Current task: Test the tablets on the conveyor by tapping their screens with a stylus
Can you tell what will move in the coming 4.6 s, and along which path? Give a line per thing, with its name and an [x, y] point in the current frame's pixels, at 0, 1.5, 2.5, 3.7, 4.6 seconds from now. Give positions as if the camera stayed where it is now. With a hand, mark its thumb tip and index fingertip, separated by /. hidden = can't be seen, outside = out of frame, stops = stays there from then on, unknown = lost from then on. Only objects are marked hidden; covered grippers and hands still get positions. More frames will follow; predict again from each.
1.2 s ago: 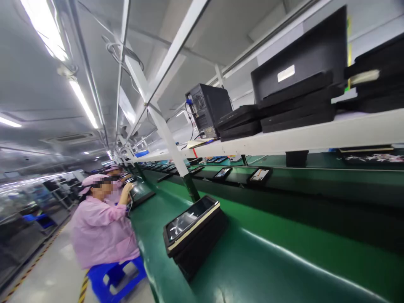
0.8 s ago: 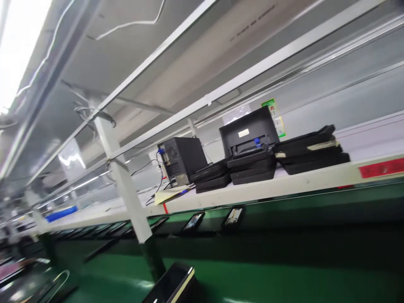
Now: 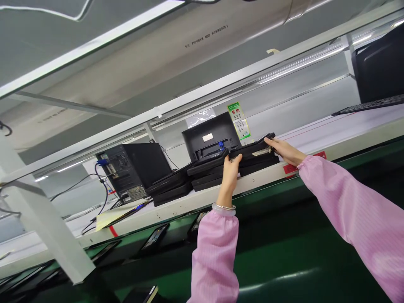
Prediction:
right hand: [262, 138]/[264, 146] [264, 144]/[263, 145] [266, 149]/[262, 136] [265, 146]/[262, 135] [264, 145]/[272, 135]

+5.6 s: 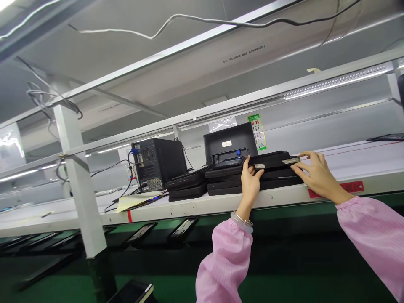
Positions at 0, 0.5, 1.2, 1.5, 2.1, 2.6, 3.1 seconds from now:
left hand: [263, 171]/[250, 156] [263, 172]/[250, 156] [267, 176]/[258, 158] [266, 171]/[263, 161] [269, 169]/[264, 165] [275, 182]/[267, 172] [269, 177]/[261, 172]
right hand: [294, 166]/[293, 170] [295, 170]/[295, 172] [298, 165]/[299, 157] [297, 163]/[295, 155] [293, 170]/[294, 157] [291, 175]/[289, 169] [284, 177]/[286, 170]

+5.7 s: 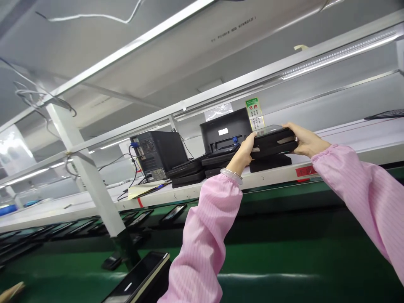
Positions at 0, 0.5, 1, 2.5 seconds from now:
stack of black foam tablet trays with tape: [273, 142] [271, 151] [275, 150] [276, 151]

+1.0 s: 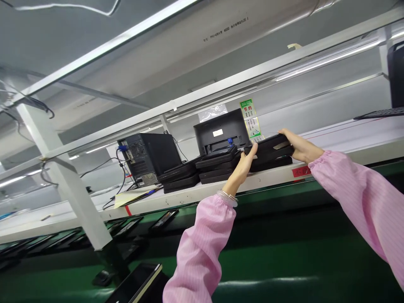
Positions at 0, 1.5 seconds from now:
left hand: [257, 144]/[251, 146] [264, 156]/[261, 154]
right hand: [277, 133]/[278, 137] [279, 156]/[279, 149]

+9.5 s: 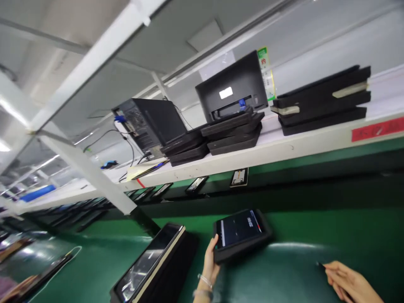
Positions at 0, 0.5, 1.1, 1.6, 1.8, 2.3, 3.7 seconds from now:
lit tablet in black foam tray: [241, 233] [274, 290] [275, 294] [275, 291] [280, 290] stops
small black stylus: hidden [329, 283] [322, 282] [319, 277] stops
left hand: [219, 236]/[221, 235] [232, 270]/[232, 260] [238, 273]/[240, 268] [243, 270]/[240, 261] [279, 301]/[281, 280] outside [284, 302]/[287, 282]

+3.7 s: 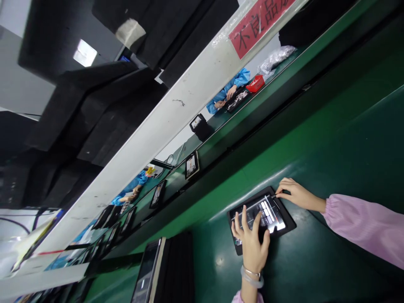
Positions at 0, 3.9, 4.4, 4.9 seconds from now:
stack of black foam tablet trays with tape: [161, 29] [161, 29] [161, 29] [190, 16]

